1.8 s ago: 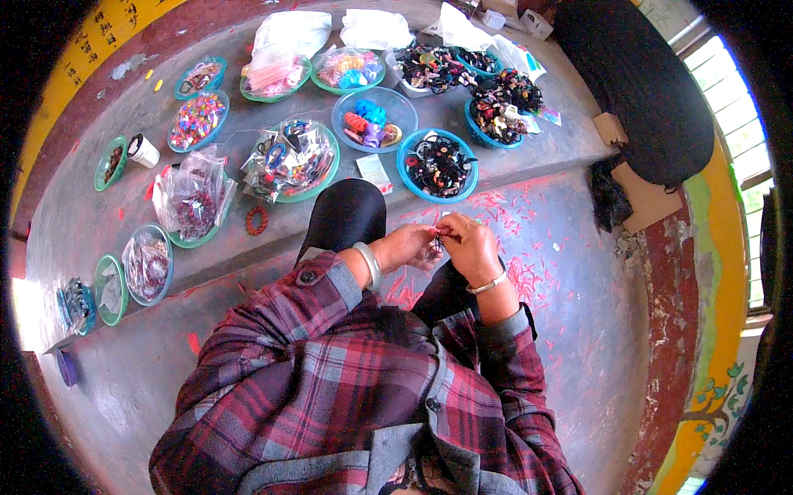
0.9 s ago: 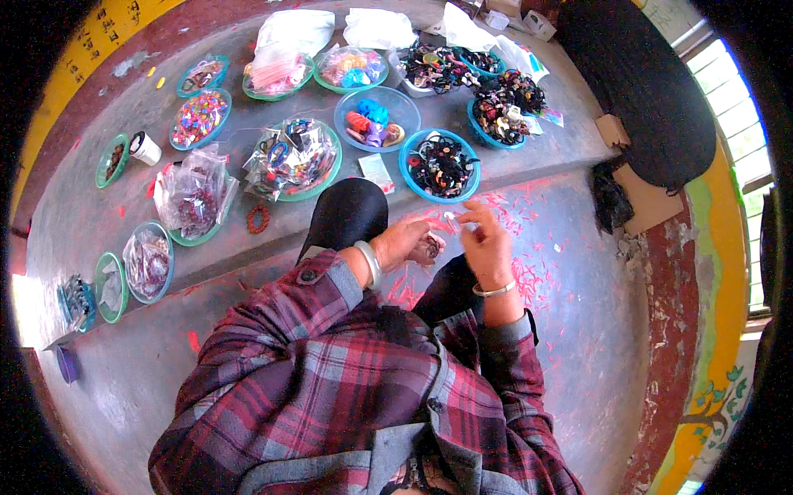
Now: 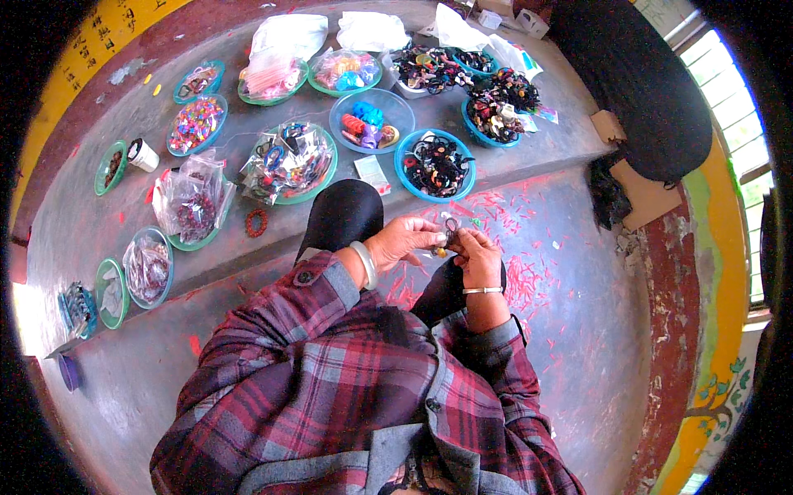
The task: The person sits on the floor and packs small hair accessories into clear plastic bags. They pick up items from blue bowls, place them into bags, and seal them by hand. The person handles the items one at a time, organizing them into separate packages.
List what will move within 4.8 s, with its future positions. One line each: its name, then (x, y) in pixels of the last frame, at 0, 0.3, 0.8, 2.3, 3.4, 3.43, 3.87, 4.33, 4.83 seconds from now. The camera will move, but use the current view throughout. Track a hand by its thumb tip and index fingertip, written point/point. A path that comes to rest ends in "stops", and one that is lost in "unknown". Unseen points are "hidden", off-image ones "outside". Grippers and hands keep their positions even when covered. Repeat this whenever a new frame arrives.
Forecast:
black hair tie with charm: (447, 236) (441, 237) (444, 241) (438, 243) (437, 244) (437, 244) (435, 247) (433, 248) hidden
left hand: (440, 235)/(442, 235) (434, 235)/(435, 239) (442, 247)/(441, 246) (429, 224)/(438, 223) (426, 224)/(436, 226) (426, 224)/(435, 226) (425, 222)/(435, 225) (426, 222)/(436, 227) (428, 230)/(436, 234)
right hand: (463, 230)/(457, 231) (455, 232)/(451, 233) (459, 231)/(454, 231) (448, 235)/(441, 233) (452, 234)/(448, 232) (452, 234)/(448, 232) (456, 233)/(451, 231) (455, 233)/(449, 233) (440, 235)/(440, 229)

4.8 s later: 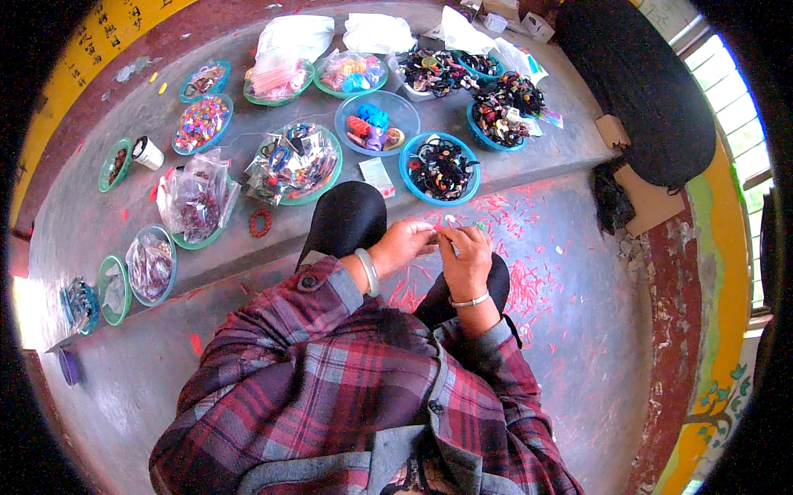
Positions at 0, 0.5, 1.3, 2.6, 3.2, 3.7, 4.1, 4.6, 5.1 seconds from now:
left hand: (433, 233)/(441, 237) (437, 246)/(444, 240) (437, 246)/(440, 241) (438, 249)/(441, 246) (435, 239)/(437, 240) (438, 247)/(442, 239) (437, 251)/(445, 241) (434, 237)/(437, 237) (441, 246)/(446, 238)

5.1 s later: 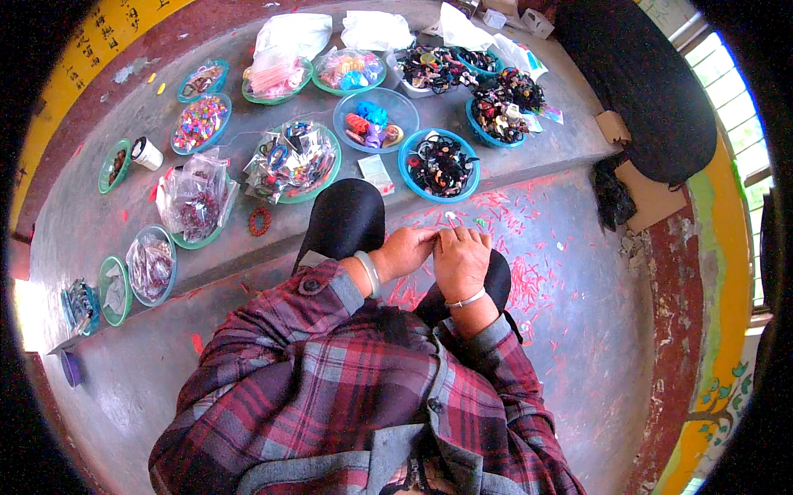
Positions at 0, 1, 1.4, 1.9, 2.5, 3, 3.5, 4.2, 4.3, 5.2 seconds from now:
thin red peel-off strip: (442, 230) (443, 229) (450, 224) (464, 226) (542, 317) (528, 326) (531, 334) hidden hidden hidden
left hand: (441, 243)/(445, 235) (433, 227)/(440, 233) (424, 216)/(430, 219) (422, 213)/(428, 218) (420, 219)/(424, 222) (422, 223)/(426, 226) stops
right hand: (443, 238)/(446, 237) (452, 232)/(452, 229) (466, 229)/(466, 223) (490, 231)/(488, 228) (545, 316)/(546, 315) (534, 333)/(536, 327) (540, 343)/(538, 335) (547, 336)/(535, 338) (556, 331)/(537, 328) (452, 248)/(454, 239)

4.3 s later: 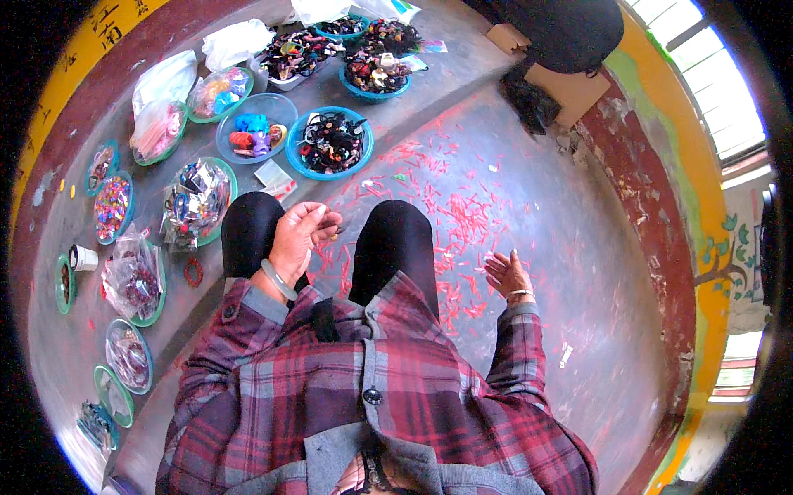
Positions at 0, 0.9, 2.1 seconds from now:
small clear plastic bag: (328, 229) (336, 219) (346, 224)
right hand: (514, 252)/(494, 256) (353, 219)/(353, 209) (365, 217)/(362, 210)

